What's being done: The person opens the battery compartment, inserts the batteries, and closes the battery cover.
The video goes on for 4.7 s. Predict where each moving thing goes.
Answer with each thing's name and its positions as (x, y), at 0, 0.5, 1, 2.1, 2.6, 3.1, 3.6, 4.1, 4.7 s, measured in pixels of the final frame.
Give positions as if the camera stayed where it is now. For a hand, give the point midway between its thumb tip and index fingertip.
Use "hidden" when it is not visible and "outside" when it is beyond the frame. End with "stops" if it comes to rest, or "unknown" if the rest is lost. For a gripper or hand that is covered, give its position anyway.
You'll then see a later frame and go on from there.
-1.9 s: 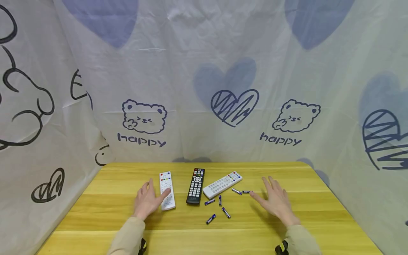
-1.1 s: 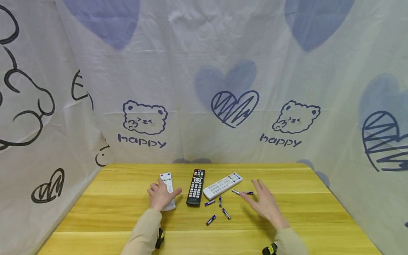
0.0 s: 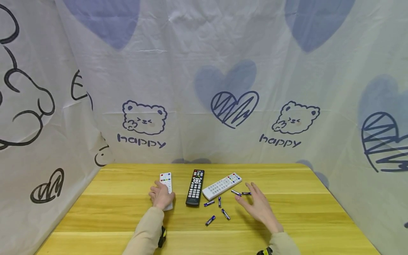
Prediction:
white remote control: (167, 191) (167, 190) (167, 188) (172, 183) (173, 182) (174, 184) (174, 185) (177, 189) (178, 190)
left hand: (165, 185) (165, 184) (166, 182) (173, 178) (173, 177) (173, 179) stops

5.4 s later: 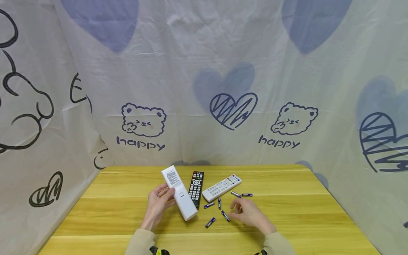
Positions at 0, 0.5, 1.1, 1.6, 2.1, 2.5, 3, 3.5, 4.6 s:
white remote control: (180, 193) (182, 193) (186, 195) (191, 196) (192, 196) (192, 196) (192, 196) (192, 196) (195, 198)
white battery cover: (187, 206) (190, 208) (194, 209) (198, 210) stops
left hand: (173, 184) (175, 185) (179, 186) (184, 186) (185, 187) (185, 187) (186, 186) stops
right hand: (227, 209) (224, 211) (223, 210) (217, 204) (207, 198) (201, 198) (198, 202) stops

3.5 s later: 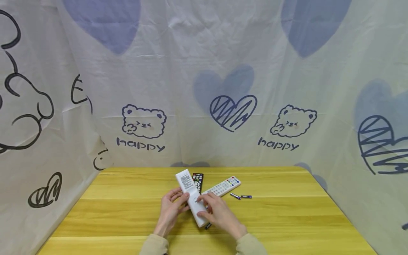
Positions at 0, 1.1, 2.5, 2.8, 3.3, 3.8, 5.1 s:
white battery cover: (199, 211) (200, 212) (202, 212) (203, 211) (205, 209) (216, 207) (241, 207)
right hand: (197, 203) (196, 204) (197, 205) (198, 205) (200, 203) (211, 201) (234, 200)

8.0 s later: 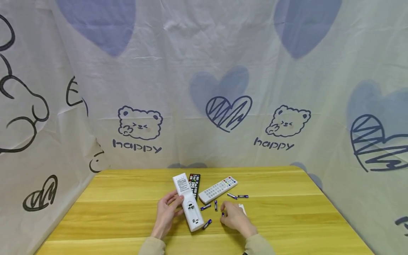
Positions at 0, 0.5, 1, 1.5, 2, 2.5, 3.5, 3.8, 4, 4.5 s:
blue and silver battery: (223, 215) (225, 214) (219, 208) (206, 202) (198, 207) (195, 209) stops
right hand: (219, 210) (220, 211) (216, 204) (203, 198) (196, 204) (193, 206) stops

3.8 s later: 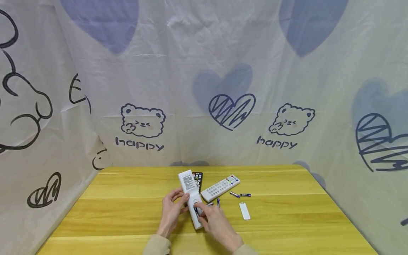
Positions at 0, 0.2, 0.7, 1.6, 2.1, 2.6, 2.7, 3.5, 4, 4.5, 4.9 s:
right hand: (195, 207) (195, 207) (196, 205) (196, 207) (199, 211) (199, 212) (199, 212) (199, 213) (202, 206) (208, 212) (206, 220)

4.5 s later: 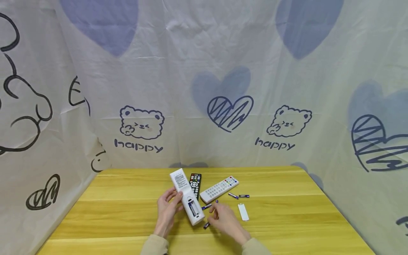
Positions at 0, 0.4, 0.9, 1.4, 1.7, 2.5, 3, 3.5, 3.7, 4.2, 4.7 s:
blue and silver battery: (207, 225) (209, 223) (211, 223) (212, 222) (212, 220) (213, 216) (214, 209) (213, 206) (213, 205) (213, 203) (206, 206)
right hand: (207, 213) (205, 221) (205, 221) (208, 222) (206, 219) (210, 210) (211, 207) (210, 200) (209, 199) (210, 202) (205, 205)

